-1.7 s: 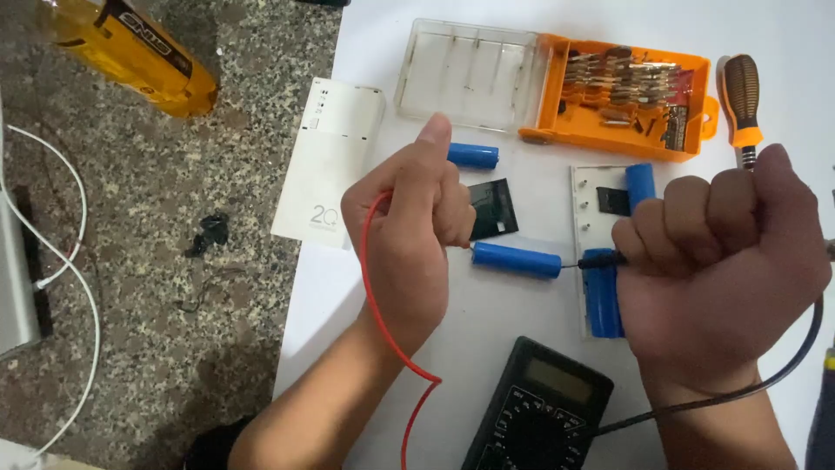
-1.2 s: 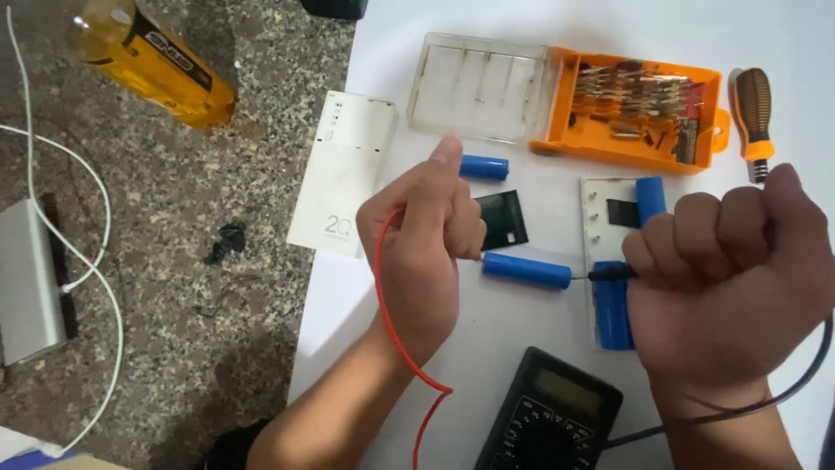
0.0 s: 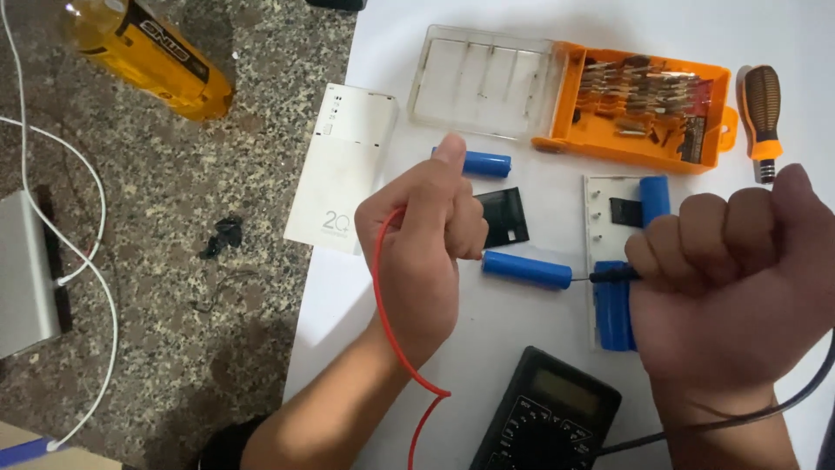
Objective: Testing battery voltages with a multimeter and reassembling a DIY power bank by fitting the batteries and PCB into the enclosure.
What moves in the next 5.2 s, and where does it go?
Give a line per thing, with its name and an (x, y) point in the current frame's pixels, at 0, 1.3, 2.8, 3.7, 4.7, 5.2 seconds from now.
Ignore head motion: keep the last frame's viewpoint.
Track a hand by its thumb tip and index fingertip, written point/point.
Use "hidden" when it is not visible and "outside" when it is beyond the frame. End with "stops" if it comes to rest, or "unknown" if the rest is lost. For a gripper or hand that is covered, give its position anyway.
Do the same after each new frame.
left hand: (445, 171)/(423, 245) (439, 143)/(410, 232) (445, 142)/(417, 239) (441, 141)/(414, 228) (442, 136)/(410, 225) (445, 136)/(408, 220)

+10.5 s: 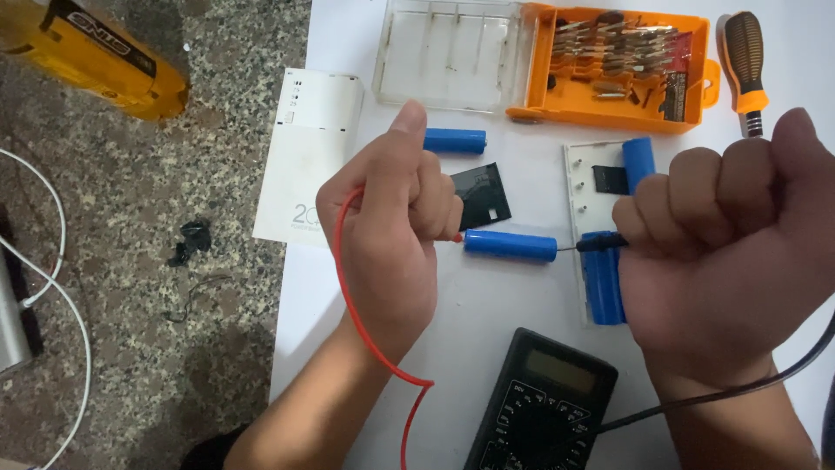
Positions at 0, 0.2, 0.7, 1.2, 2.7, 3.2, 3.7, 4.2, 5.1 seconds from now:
red multimeter probe: (415, 219) (414, 217) (490, 255) hidden (443, 347) (516, 314) (411, 310) outside hidden
black multimeter probe: (604, 242) (603, 240) (644, 281) (620, 336) (536, 331) hidden hidden hidden (250, 466)
black digital multimeter: (540, 416) (540, 416) (540, 416) (534, 458) (527, 469) (520, 458) (534, 458) (502, 434) (168, 414)
blue cylindrical battery: (510, 244) (512, 236) (508, 252) (505, 265) stops
left hand: (407, 135)/(388, 218) (406, 129)/(392, 220) (594, 239)/(514, 284) outside/(541, 455) (542, 451)/(495, 464) (540, 407)/(500, 420) (501, 379)/(535, 417) outside/(459, 356) (170, 458)/(152, 342)
right hand: (789, 120)/(747, 230) (782, 120)/(741, 228) (771, 79)/(756, 210) (574, 432)/(578, 376) (585, 397)/(535, 369) (573, 408)/(530, 378) (602, 396)/(620, 372) (529, 385)/(568, 326) (607, 399)/(649, 356)

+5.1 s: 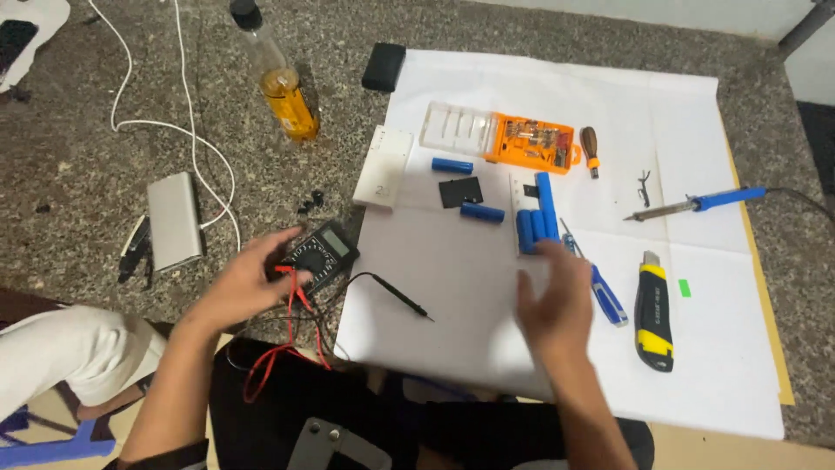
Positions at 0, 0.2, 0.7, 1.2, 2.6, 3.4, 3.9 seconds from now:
red multimeter probe: hidden hidden (219, 159) (247, 181) (262, 191) stops
blue cylindrical battery: (483, 211) (483, 211) (483, 211) (483, 211) (474, 243) (514, 258) (509, 258)
white enclosure tray with blue batteries: (534, 213) (534, 213) (527, 230) (511, 286) stops
left hand: (310, 283)/(302, 233) (280, 288)/(300, 241) (210, 169)/(215, 160) (232, 195)/(250, 183) (490, 265)/(485, 240) (518, 289)/(511, 228) (514, 287)/(505, 228)
right hand: (525, 276)/(540, 248) (497, 263)/(535, 231) (508, 257)/(528, 236) (485, 325)/(515, 304) (488, 312)/(530, 294) (488, 316)/(526, 300) (488, 315)/(525, 301)

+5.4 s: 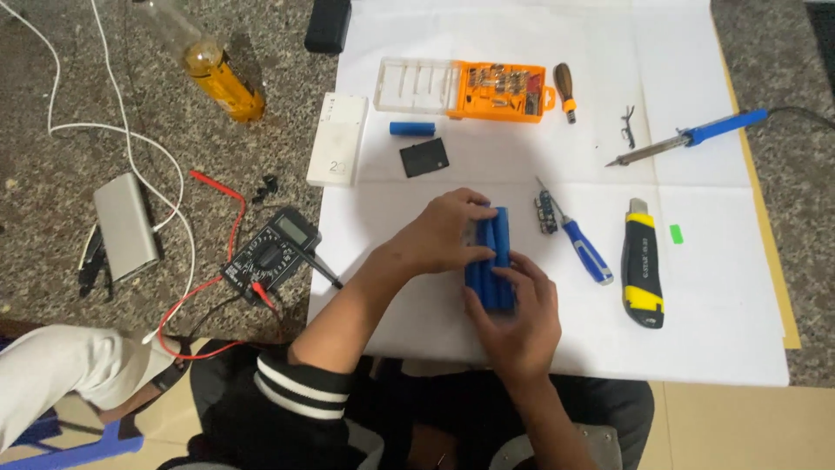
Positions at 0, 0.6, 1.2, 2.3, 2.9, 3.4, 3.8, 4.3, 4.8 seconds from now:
white enclosure tray with blue batteries: (489, 260) (489, 258) (488, 257) (488, 255) (491, 264) (491, 270) (492, 274) (494, 283) (490, 288)
left hand: (491, 253)/(496, 211) (497, 252)/(491, 193) (497, 252)/(493, 203) (495, 230)/(492, 201) (496, 239)/(491, 203) (495, 236)/(494, 205) (471, 236)/(495, 212) (476, 229)/(496, 208) (476, 238)/(494, 199)
right hand: (467, 289)/(498, 275) (463, 294)/(499, 269) (463, 294)/(498, 264) (447, 306)/(506, 261) (476, 318)/(516, 265) (474, 325)/(518, 271) (477, 332)/(513, 275) (484, 351)/(513, 285) (478, 359)/(510, 292)

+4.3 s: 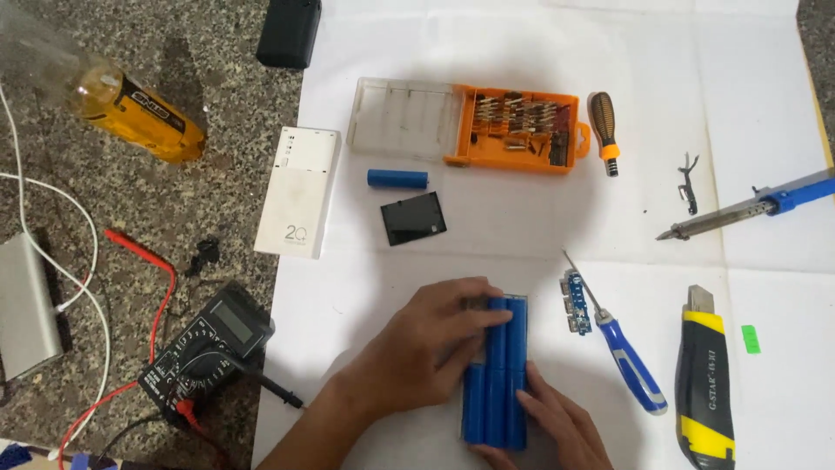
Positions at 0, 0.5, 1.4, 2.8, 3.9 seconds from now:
blue cylindrical battery: (497, 332) (495, 337) (492, 331) hidden (491, 304)
white enclosure tray with blue batteries: (497, 371) (492, 376) (490, 370) (487, 338) (487, 338)
small blue circuit board: (575, 302) (575, 302) (575, 302) (575, 302) (537, 275)
left hand: (476, 338)/(505, 316) (476, 350)/(502, 301) (518, 351)/(512, 294) (575, 375)/(531, 287) (496, 263)/(496, 253)
right hand: (483, 458)/(521, 378) (475, 465)/(517, 385) (468, 443)/(497, 391) (603, 423)/(584, 399) (545, 297)/(532, 261)

